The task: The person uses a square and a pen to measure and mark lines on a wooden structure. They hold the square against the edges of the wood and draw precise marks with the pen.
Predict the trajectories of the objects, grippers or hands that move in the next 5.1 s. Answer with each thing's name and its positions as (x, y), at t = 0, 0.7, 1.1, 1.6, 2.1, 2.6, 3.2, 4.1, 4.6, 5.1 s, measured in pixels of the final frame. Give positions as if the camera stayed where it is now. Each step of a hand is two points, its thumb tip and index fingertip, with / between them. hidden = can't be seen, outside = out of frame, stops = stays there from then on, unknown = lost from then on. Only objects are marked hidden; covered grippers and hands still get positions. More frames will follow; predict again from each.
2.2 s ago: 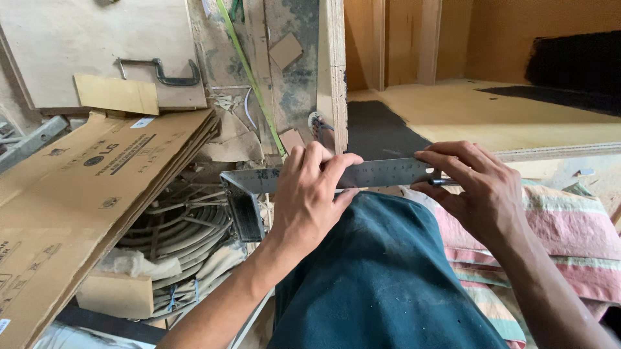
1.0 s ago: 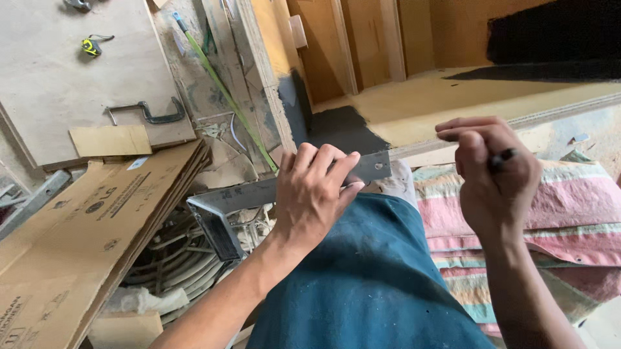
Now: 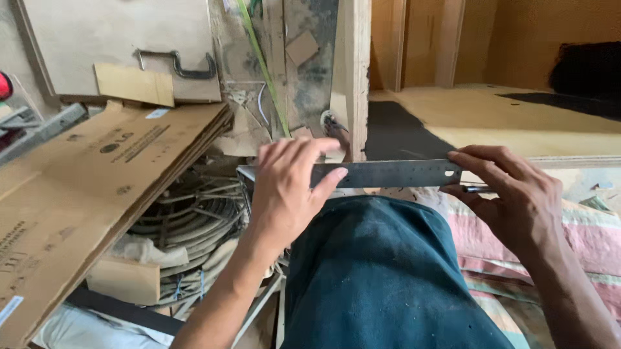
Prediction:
metal try square with black handle: (322, 175) (327, 176) (326, 175) (340, 173) (346, 173) (344, 173) (346, 172) (345, 171) (361, 222) outside
pen with black end: (479, 189) (482, 190) (484, 190) (606, 228) (539, 215) (541, 221) (539, 221) (533, 244) (620, 284) outside
left hand: (345, 174)/(334, 145) (363, 166)/(344, 177) (363, 165)/(345, 174) (364, 165)/(351, 171) (365, 167)/(350, 175) (360, 169)/(344, 178) (355, 163)/(350, 177) (357, 163)/(350, 175) (375, 216)/(356, 227) outside
right hand: (444, 184)/(453, 156) (445, 185)/(455, 157) (446, 184)/(455, 157) outside/(562, 181) (504, 186)/(504, 189) (506, 194)/(507, 191) (508, 191)/(507, 190) (493, 222)/(491, 215) (612, 254)/(569, 244) outside

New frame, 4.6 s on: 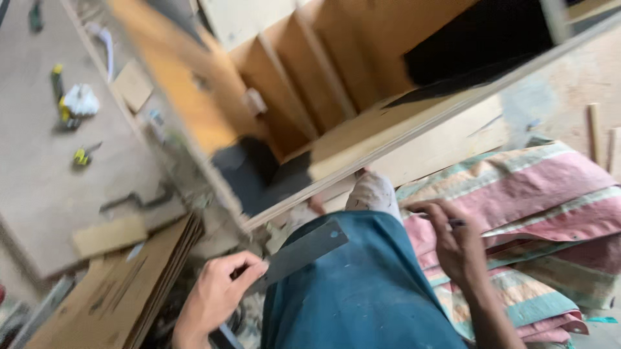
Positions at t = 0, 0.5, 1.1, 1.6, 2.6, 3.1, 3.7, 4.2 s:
metal try square with black handle: (257, 274) (488, 79) (512, 51) (506, 51) (517, 39) stops
pen with black end: (448, 222) (581, 100) outside (620, 69) outside outside outside outside
left hand: (264, 264)/(258, 280) (486, 76)/(478, 89) (517, 21)/(469, 14) (503, 17)/(461, 7) outside outside outside outside
right hand: (430, 204)/(409, 210) (560, 101)/(538, 94) (573, 75)/(572, 72) (578, 76)/(573, 80) outside (602, 30)/(604, 24) (601, 32)/(604, 29) outside

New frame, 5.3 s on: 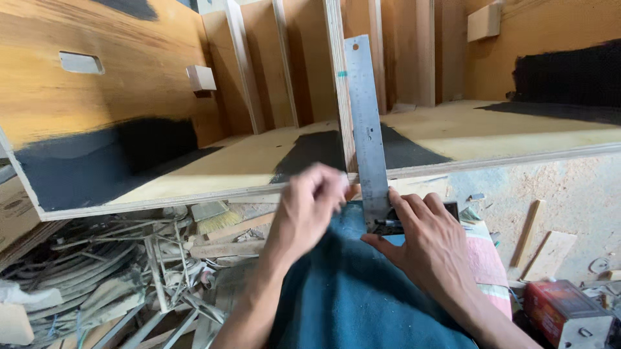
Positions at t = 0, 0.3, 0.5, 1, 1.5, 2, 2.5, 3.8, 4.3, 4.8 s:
metal try square with black handle: (371, 150) (370, 156) (374, 160) (369, 165) (372, 170) (369, 167) (376, 169) stops
pen with black end: (390, 223) (390, 233) (393, 237) (409, 243) (391, 252) (383, 248) (398, 300) (358, 244) (359, 220) (359, 216)
left hand: (342, 180)/(346, 192) (378, 208)/(349, 230) (332, 126)/(316, 90) (329, 131)/(392, 119) (333, 125)/(396, 111) (365, 103)/(380, 106) (375, 105)/(385, 111) (376, 101)/(382, 102) (370, 100)/(381, 104) (368, 100)/(382, 104)
right hand: (362, 238)/(392, 190) (368, 245)/(391, 198) (365, 249)/(394, 203) (363, 243)/(390, 205) (363, 243)/(394, 204) (354, 231)/(391, 203) (419, 274)/(413, 261) (360, 218)/(363, 216) (358, 198)/(365, 195) (358, 195)/(365, 192)

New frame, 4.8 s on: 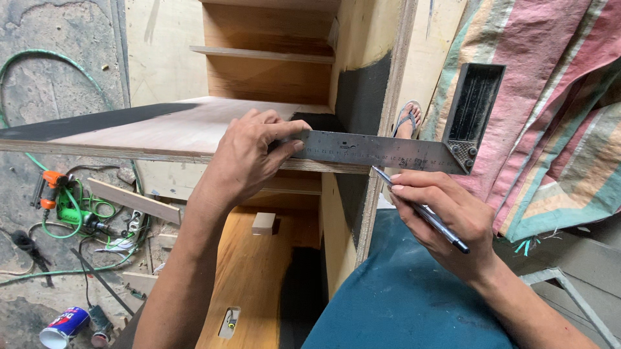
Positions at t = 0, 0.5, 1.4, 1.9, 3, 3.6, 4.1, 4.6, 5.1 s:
metal try square with black handle: (374, 150) (372, 151) (363, 218) (332, 181) (319, 186) stops
pen with black end: (421, 209) (421, 208) (493, 165) (450, 160) (448, 158) stops
left hand: (301, 145)/(310, 128) (300, 144)/(309, 129) (271, 225)/(189, 221) (440, 191)/(340, 202) (421, 199)/(337, 211) stops
right hand: (397, 200)/(395, 193) (396, 200)/(395, 193) (445, 158)/(463, 168) (414, 160)/(398, 156) (398, 154)/(434, 164) (397, 158)/(429, 165) (395, 154)/(431, 164) (395, 155)/(437, 166) (397, 153)/(432, 162)

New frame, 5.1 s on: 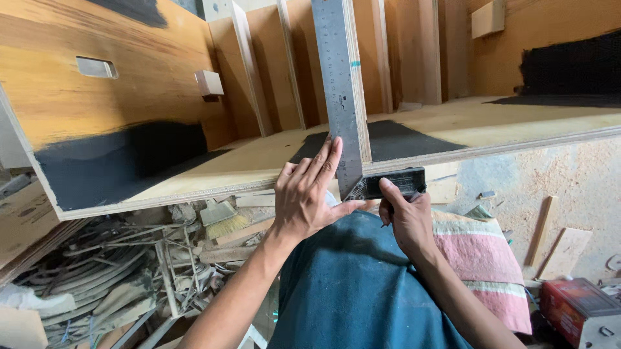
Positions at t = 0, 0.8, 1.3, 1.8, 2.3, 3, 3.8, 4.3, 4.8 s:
pen with black end: (394, 216) (413, 201) (432, 188) (410, 166) (454, 177) (446, 176) (436, 167) (438, 168) (425, 166)
left hand: (368, 205)/(341, 140) (371, 202)/(339, 140) (367, 205)/(338, 142) (362, 198)/(337, 139) (373, 206)/(338, 140) (380, 204)/(347, 140) stops
right hand: (383, 179)/(384, 209) (387, 194)/(399, 223) (392, 180)/(397, 183) (379, 170)/(376, 165) (426, 160)/(420, 156) (424, 164)/(418, 161) (420, 157)/(411, 149) (432, 158)/(413, 148) (391, 168)/(398, 165)

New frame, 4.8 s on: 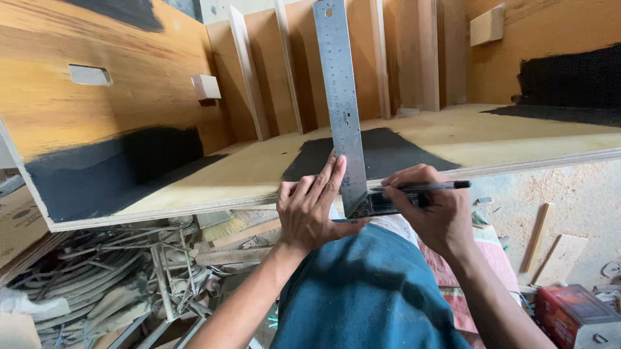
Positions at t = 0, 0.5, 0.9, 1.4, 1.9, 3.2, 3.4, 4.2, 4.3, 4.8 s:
metal try square with black handle: (347, 134) (348, 135) (347, 135) (347, 139) (348, 136) outside (538, 129) (289, 208) (284, 215) (267, 208)
pen with black end: (421, 187) (421, 183) (524, 209) (422, 200) (410, 175) (613, 279) outside (510, 174) (491, 167) (383, 205)
left hand: (376, 223)/(344, 158) (373, 219)/(345, 158) (371, 224)/(343, 160) (372, 222)/(343, 161) (372, 218)/(345, 159) (375, 200)/(340, 187) (371, 189)/(335, 149) (278, 228)/(277, 218) (273, 222)/(270, 208) (260, 212)/(246, 205)
right hand: (386, 187)/(393, 185) (386, 175)/(386, 176) (519, 189)/(482, 204) (394, 191)/(401, 192) (379, 166)/(379, 169) outside (616, 225)/outside (471, 161)/(455, 171) (454, 155)/(443, 161) (361, 197)/(359, 217)

